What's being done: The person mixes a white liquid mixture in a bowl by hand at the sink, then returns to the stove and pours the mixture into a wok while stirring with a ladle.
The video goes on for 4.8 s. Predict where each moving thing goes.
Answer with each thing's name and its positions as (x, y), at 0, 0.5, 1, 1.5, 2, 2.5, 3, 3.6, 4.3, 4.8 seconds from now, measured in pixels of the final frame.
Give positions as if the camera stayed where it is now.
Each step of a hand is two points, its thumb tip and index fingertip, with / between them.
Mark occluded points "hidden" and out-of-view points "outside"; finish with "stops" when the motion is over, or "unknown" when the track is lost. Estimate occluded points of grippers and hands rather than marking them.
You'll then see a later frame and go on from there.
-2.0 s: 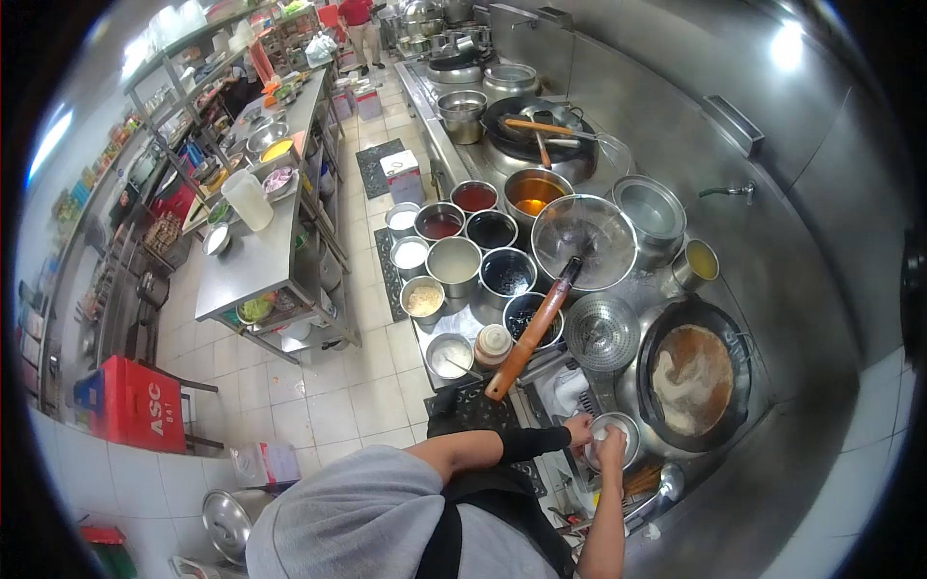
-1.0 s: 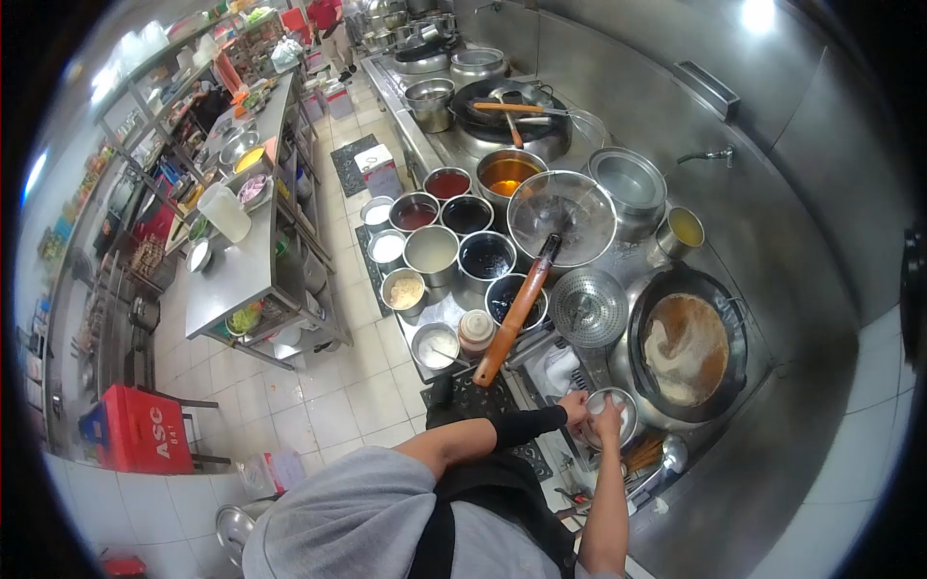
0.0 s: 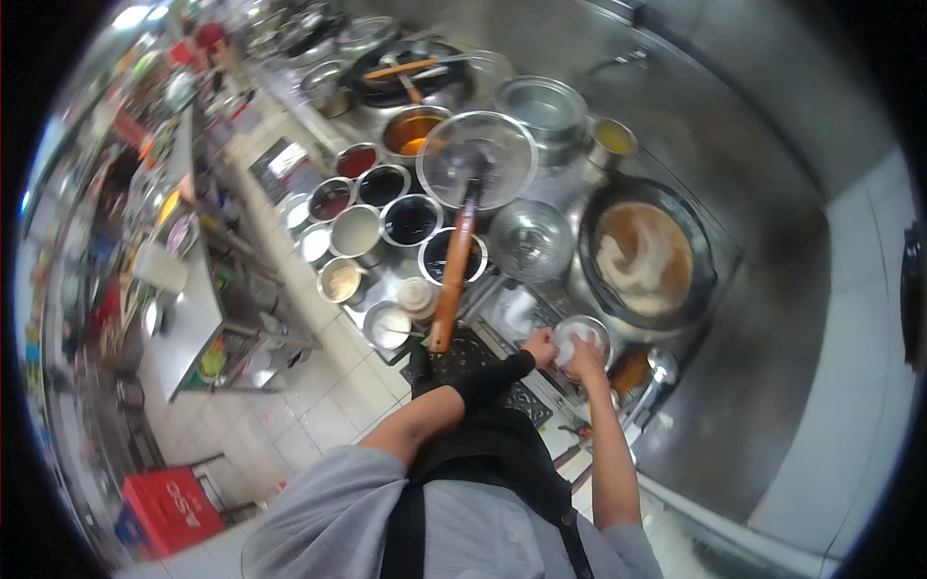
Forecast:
right hand: (564, 367)/(573, 335) (564, 365)/(575, 332) (564, 360)/(570, 344) (594, 340)/(598, 333) (599, 332)/(602, 327) (561, 361)/(576, 327) (563, 355)/(572, 330) (586, 345)/(586, 337) (601, 334)/(600, 328) (558, 366)/(569, 332)

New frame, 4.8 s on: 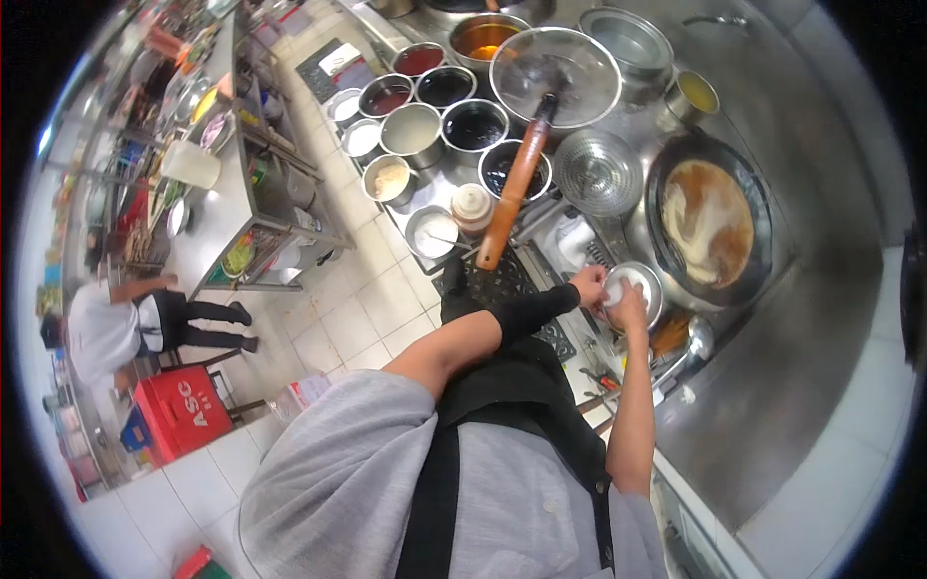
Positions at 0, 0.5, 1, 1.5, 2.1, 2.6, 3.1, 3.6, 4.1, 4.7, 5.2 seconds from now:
steel bowl of white slurry: (632, 295) (631, 296) (628, 297) (633, 296) (650, 268) (579, 89) outside outside (384, 8) (340, 33) (332, 40)
left hand: (607, 297)/(599, 282) (607, 297)/(599, 283) (606, 296)/(602, 285) (609, 295)/(602, 285) (618, 266)/(605, 254) (542, 100)/(526, 90) outside outside (354, 1)/(353, 3) (312, 31)/(312, 31) (299, 44)/(301, 44)
right hand: (604, 310)/(623, 278) (607, 300)/(619, 290) (644, 300)/(644, 294) (635, 300)/(635, 283) (646, 269)/(651, 252) (576, 91)/(579, 77) outside (598, 22)/(593, 20) (611, 25)/(604, 18) (610, 47)/(607, 45) (669, 57)/(671, 58)

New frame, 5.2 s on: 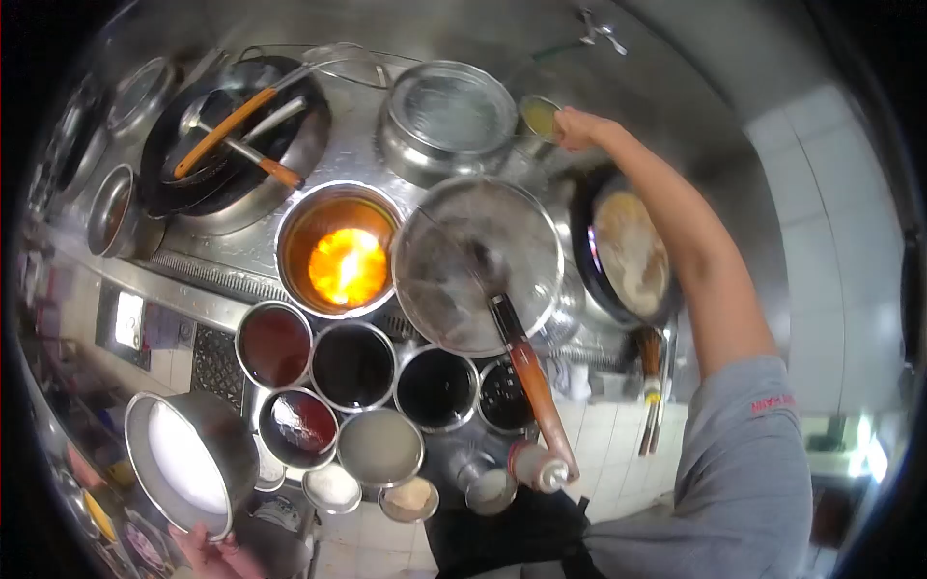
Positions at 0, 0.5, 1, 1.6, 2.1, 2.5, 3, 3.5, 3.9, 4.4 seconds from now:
steel bowl of white slurry: (191, 460) (244, 514) (572, 534) (701, 434) (677, 474) (668, 492) (672, 475) (683, 428) (714, 402) (714, 354)
shiny steel ladle with wooden handle: (662, 398) (662, 398) (662, 398) (665, 382) (703, 366) (713, 363) (734, 365) stops
long dull steel stirring ladle: (649, 420) (649, 420) (649, 420) (649, 420) (649, 420) (649, 420) (675, 377) (718, 387) (713, 343) (690, 332)
left hand: (194, 529)/(174, 503) outside/(222, 573) outside (699, 501)/(705, 495) (670, 539)/(672, 542) (661, 556)/(661, 555) (668, 539)/(668, 537) (677, 488)/(673, 485) (714, 451)/(713, 451) (716, 389)/(720, 392)
right hand: (564, 138)/(563, 135) (641, 291)/(640, 290) (666, 397)/(665, 392) (654, 426)/(654, 424) (678, 399)/(677, 401) (676, 390)/(683, 385) (660, 427)/(661, 425) (707, 429)/(706, 425) (712, 372)/(711, 373) (695, 350)/(694, 356)

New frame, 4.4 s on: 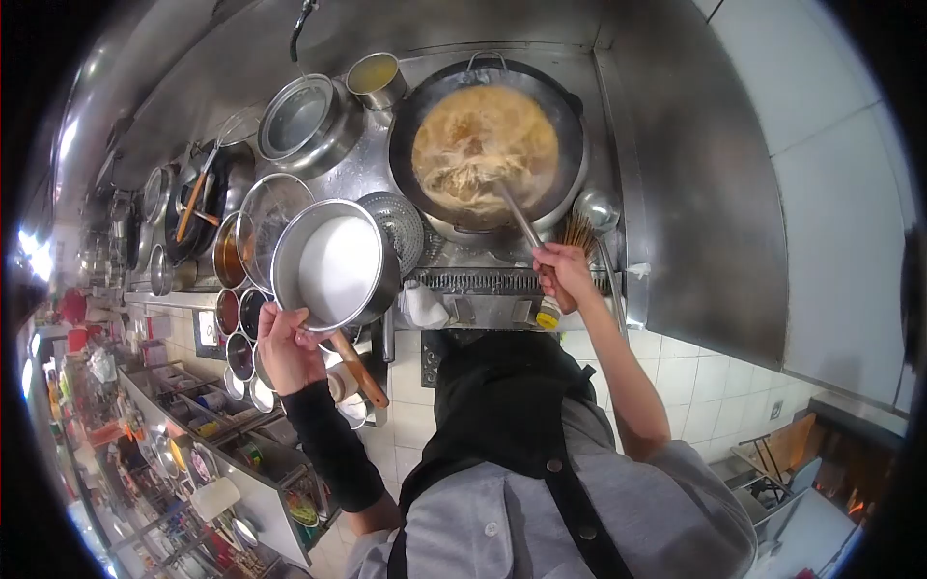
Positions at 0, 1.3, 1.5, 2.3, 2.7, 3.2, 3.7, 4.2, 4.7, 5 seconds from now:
steel bowl of white slurry: (335, 265) (378, 141) (381, 128) (391, 105) stops
left hand: (298, 311)/(282, 314) (333, 133)/(326, 134) (337, 118)/(330, 119) (346, 87)/(346, 88) (343, 85)/(343, 85) (339, 81)/(339, 83) stops
right hand: (538, 252)/(540, 262) (533, 254)/(537, 267) (536, 261)/(539, 274) (538, 260)/(541, 275) (535, 259)/(536, 272) (532, 245)/(537, 259) (530, 248)/(532, 260) (538, 263)/(540, 275) (540, 264)/(543, 280) (538, 261)/(540, 273)

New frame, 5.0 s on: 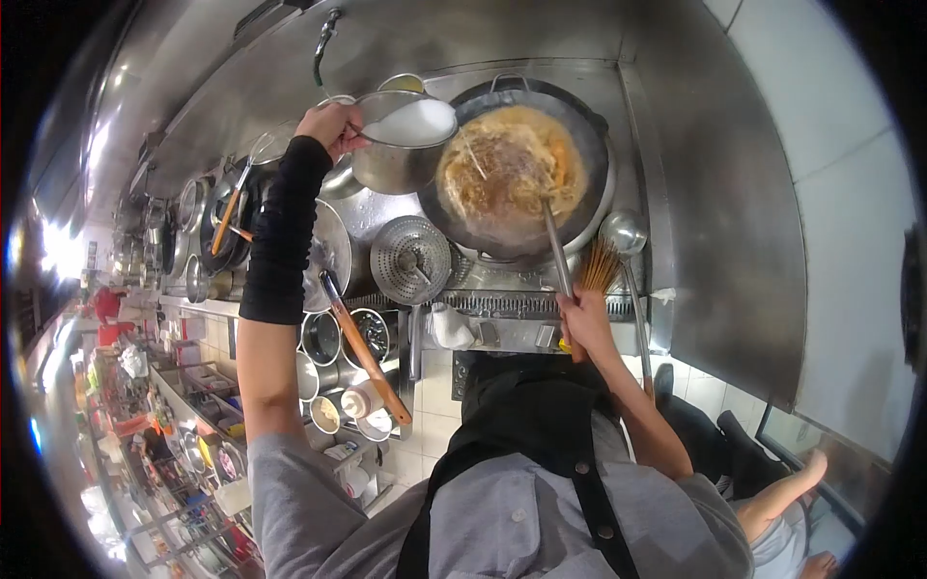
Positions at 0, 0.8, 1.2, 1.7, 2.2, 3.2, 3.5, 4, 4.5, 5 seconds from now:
long dull steel stirring ladle: (558, 252) (553, 245) (551, 245) (555, 253) (547, 262) (531, 236) (544, 258) (540, 253) (536, 239) (542, 238)
right hand: (556, 293)/(558, 305) (553, 290)/(556, 304) (551, 284)/(553, 295) (555, 291)/(558, 305) (555, 298)/(557, 314) (548, 268)/(554, 284) (552, 297)/(556, 310) (551, 283)/(556, 296) (550, 275)/(550, 287) (547, 273)/(548, 286)

